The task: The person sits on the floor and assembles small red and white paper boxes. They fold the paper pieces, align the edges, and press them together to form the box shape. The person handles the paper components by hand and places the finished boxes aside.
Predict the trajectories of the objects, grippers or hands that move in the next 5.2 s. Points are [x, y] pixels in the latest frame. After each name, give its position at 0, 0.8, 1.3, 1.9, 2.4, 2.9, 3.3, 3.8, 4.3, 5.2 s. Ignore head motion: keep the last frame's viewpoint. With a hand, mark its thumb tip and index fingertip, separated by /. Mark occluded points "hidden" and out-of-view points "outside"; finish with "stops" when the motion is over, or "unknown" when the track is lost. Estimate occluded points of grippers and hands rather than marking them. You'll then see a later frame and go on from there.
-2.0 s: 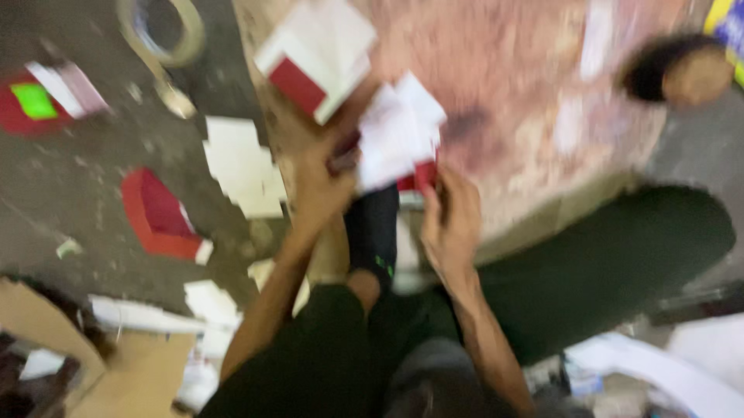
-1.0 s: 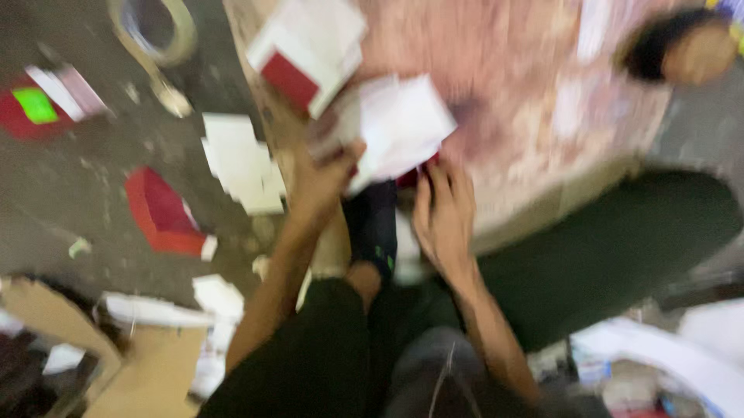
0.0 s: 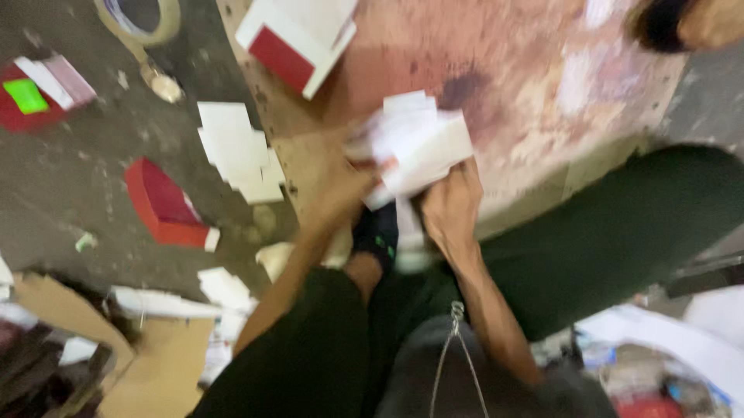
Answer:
stack of flat red and white box blanks: [413, 153] [407, 166] [407, 164] [402, 147] [411, 161] [405, 167] [386, 140] [380, 140] [391, 162] [389, 147]
left hand: [385, 171]/[379, 146] [395, 159]/[386, 134] [387, 160]/[376, 131] [392, 170]/[391, 165] [384, 175]/[379, 158] [388, 184]/[377, 170] [376, 157]/[367, 145] [375, 170]/[374, 150] [384, 193]/[382, 168] [375, 158]/[375, 157]
right hand: [444, 181]/[437, 167] [439, 163]/[453, 138] [440, 173]/[440, 150] [436, 190]/[443, 172] [435, 196]/[432, 179] [442, 190]/[436, 186] [428, 204]/[434, 186] [429, 208]/[435, 191] [420, 214]/[433, 191] [449, 187]/[462, 171]

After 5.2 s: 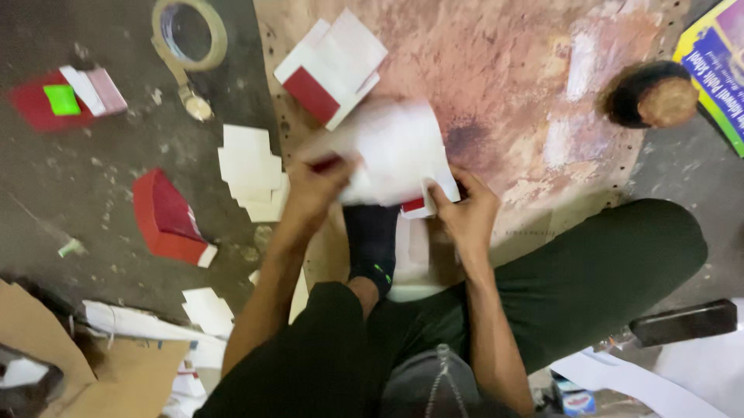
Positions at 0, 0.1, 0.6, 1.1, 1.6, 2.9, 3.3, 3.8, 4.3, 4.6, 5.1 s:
stack of flat red and white box blanks: [384, 153] [404, 166] [396, 145] [389, 148] [398, 148] [400, 183] [395, 157] [396, 164] [409, 183] [407, 151] [406, 174]
left hand: [371, 162]/[369, 161] [362, 151]/[364, 132] [382, 170]/[382, 153] [383, 173]/[384, 153] [380, 166]/[374, 143] [397, 182]/[372, 147] [387, 178]/[380, 173] [386, 170]/[377, 162] [387, 179]/[373, 167] [389, 185]/[374, 171] [401, 167]/[386, 159]
right hand: [437, 195]/[450, 181] [441, 177]/[457, 161] [436, 212]/[441, 196] [432, 214]/[431, 200] [431, 207]/[433, 193] [438, 193]/[438, 172] [431, 224]/[436, 202] [430, 227]/[438, 202] [432, 221]/[443, 199] [435, 197]/[441, 179] [427, 210]/[431, 191]

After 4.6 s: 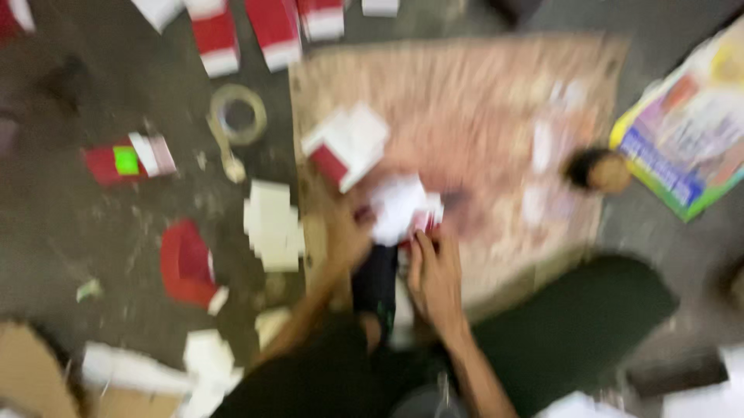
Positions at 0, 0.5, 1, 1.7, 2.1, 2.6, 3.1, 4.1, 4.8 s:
stack of flat red and white box blanks: [393, 209] [394, 227] [396, 236] [369, 227] [385, 239] [395, 237] [366, 219] [392, 227] [385, 222]
left hand: [379, 237]/[366, 226] [389, 220]/[376, 215] [380, 226]/[367, 212] [362, 230]/[348, 229] [363, 235]/[352, 233] [375, 239]/[359, 236] [367, 237]/[356, 231] [384, 235]/[370, 227] [373, 225]/[361, 223]
right hand: [419, 242]/[423, 228] [413, 255]/[415, 239] [415, 250]/[419, 235] [414, 254]/[421, 243] [430, 244]/[436, 236] [432, 250]/[434, 244] [412, 261]/[418, 252] [411, 257]/[416, 241] [435, 278]/[440, 269]

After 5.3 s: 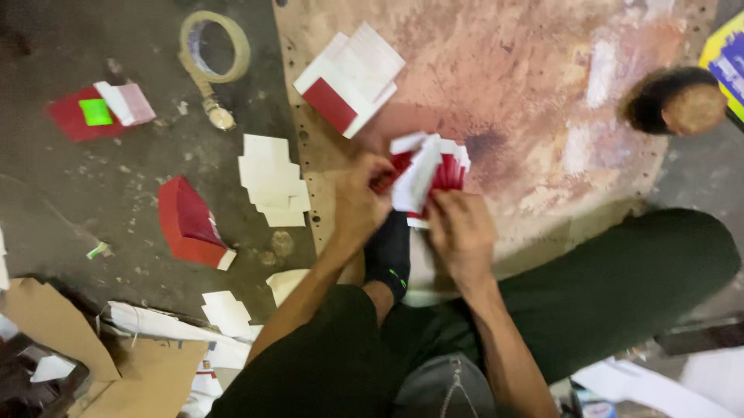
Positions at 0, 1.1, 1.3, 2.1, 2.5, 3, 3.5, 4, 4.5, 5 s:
stack of flat red and white box blanks: [409, 174] [423, 174] [394, 157] [394, 175] [431, 175] [397, 147] [397, 176] [426, 174] [426, 168] hidden
left hand: [392, 173]/[375, 162] [385, 177]/[377, 168] [377, 167]/[367, 157] [366, 170]/[359, 165] [403, 184]/[397, 171] [375, 163]/[373, 147] [399, 181]/[386, 182] [424, 175]/[410, 149] [425, 194]/[430, 152] [398, 181]/[379, 122]
right hand: [423, 200]/[441, 181] [457, 177]/[471, 168] [414, 201]/[434, 180] [421, 190]/[429, 168] [441, 191]/[445, 173] [439, 192]/[437, 180] [439, 183]/[437, 180] [442, 192]/[444, 177] [436, 172]/[450, 151] [415, 93]/[427, 77]

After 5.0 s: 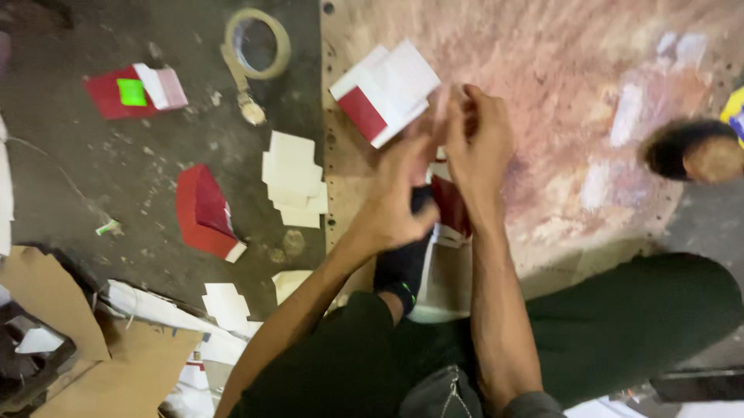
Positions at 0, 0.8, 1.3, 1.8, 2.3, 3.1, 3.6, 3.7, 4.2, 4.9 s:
stack of flat red and white box blanks: [384, 94] [431, 157] [456, 167] [442, 156] [439, 173] [449, 182] [436, 202] [430, 183] [435, 186] [425, 204]
left hand: [430, 188]/[420, 128] [417, 170]/[420, 146] [421, 193]/[433, 162] [395, 181]/[404, 157] [416, 201]/[427, 180] [411, 196]/[398, 169] [413, 201]/[413, 181] [408, 194]/[406, 181] [404, 199]/[399, 182] [408, 209]/[397, 183]
right hand: [457, 105]/[470, 90] [457, 173]/[464, 169] [464, 183]/[477, 183] [519, 303]/[499, 303] [469, 221]/[473, 208] [468, 218]/[472, 199] [465, 212]/[478, 191] [458, 223]/[471, 204] [458, 225]/[471, 208] [452, 226]/[466, 206]

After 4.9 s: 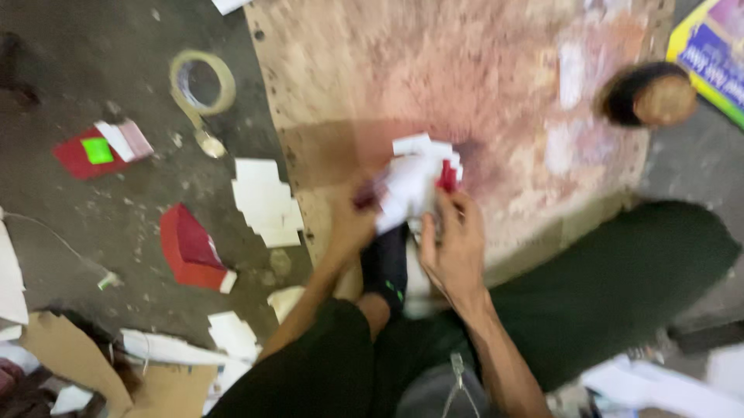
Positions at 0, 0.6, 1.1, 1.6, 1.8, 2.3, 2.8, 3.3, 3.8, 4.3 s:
stack of flat red and white box blanks: [401, 192] [376, 158] [386, 143] [386, 137] [403, 184] [409, 175] [377, 151] [379, 146] [395, 171] [381, 165]
left hand: [386, 199]/[372, 175] [353, 179]/[345, 155] [376, 193]/[370, 169] [366, 167]/[365, 155] [375, 183]/[367, 160] [369, 174]/[362, 157] [376, 176]/[374, 159] [376, 184]/[374, 169] [365, 180]/[355, 165] [376, 186]/[374, 167]
right hand: [423, 210]/[433, 187] [436, 210]/[433, 187] [427, 210]/[432, 190] [428, 203]/[438, 179] [426, 201]/[434, 178] [437, 186]/[444, 180] [421, 206]/[431, 194] [417, 208]/[429, 183] [449, 313]/[440, 284] [425, 214]/[434, 196]

